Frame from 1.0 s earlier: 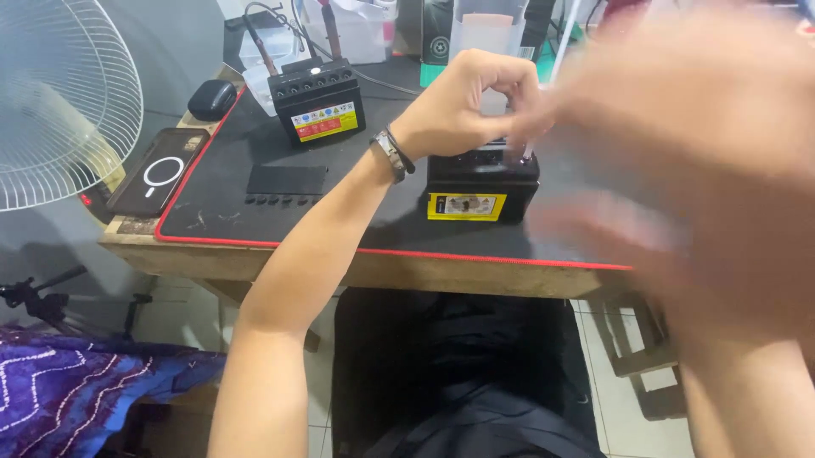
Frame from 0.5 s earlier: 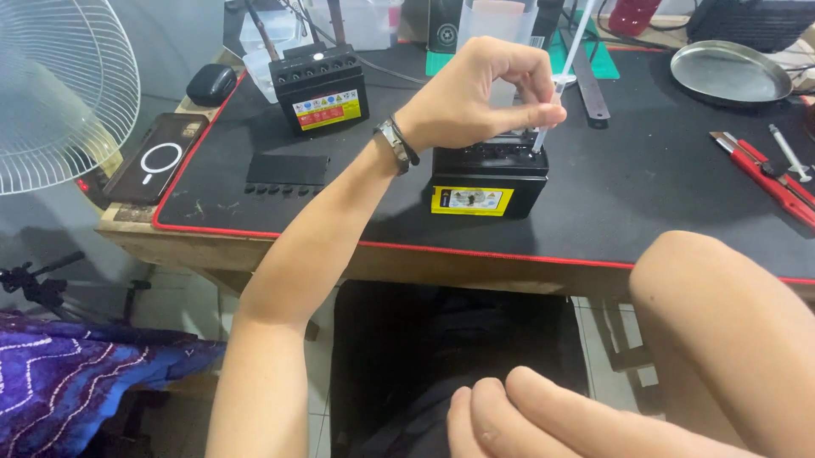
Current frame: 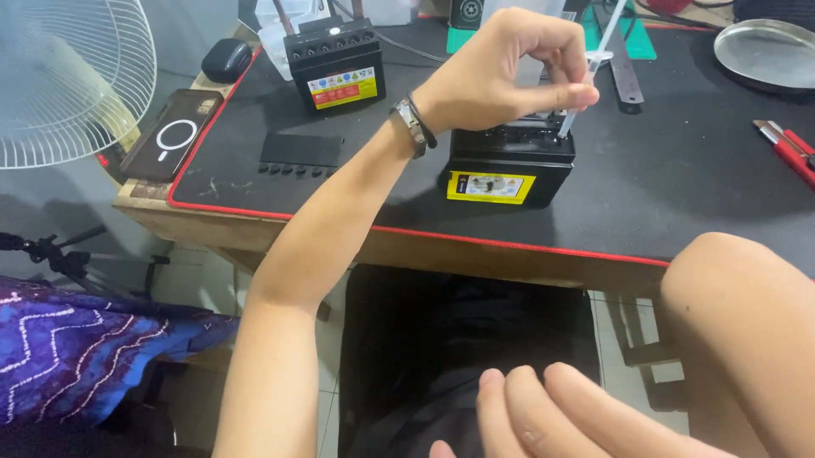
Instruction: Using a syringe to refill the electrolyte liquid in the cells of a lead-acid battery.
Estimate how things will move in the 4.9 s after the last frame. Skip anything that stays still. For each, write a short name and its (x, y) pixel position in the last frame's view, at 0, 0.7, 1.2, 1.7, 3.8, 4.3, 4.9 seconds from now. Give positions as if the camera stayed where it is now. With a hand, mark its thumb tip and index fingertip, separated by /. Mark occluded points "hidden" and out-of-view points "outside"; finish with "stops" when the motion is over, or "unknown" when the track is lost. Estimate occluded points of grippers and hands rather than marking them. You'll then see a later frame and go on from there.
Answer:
right hand: outside/(473, 393) (484, 439)/(539, 363) (589, 405)/(558, 366) (477, 430)/(421, 385) (473, 421)/(453, 391) unknown

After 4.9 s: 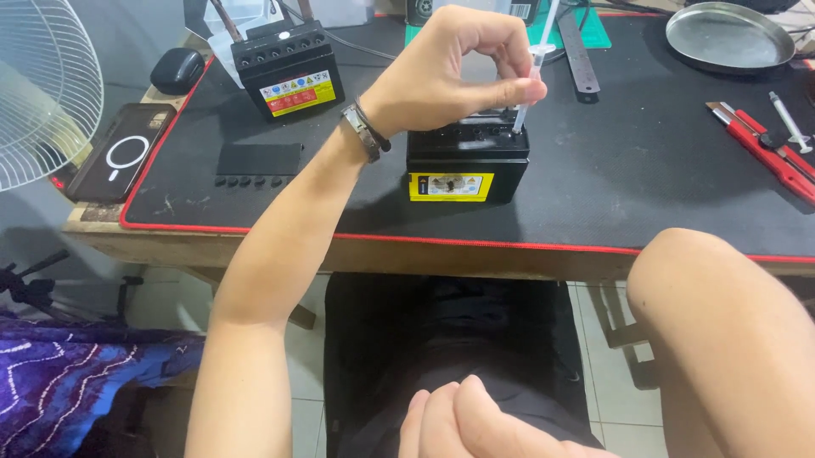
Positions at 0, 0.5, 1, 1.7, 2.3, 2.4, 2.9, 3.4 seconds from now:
right hand: (438, 421)/(425, 400) (491, 426)/(447, 386) (473, 450)/(390, 415) (518, 442)/(498, 389) (504, 430)/(490, 386) (484, 445)/(404, 413) (526, 450)/(484, 373) (525, 436)/(483, 378)

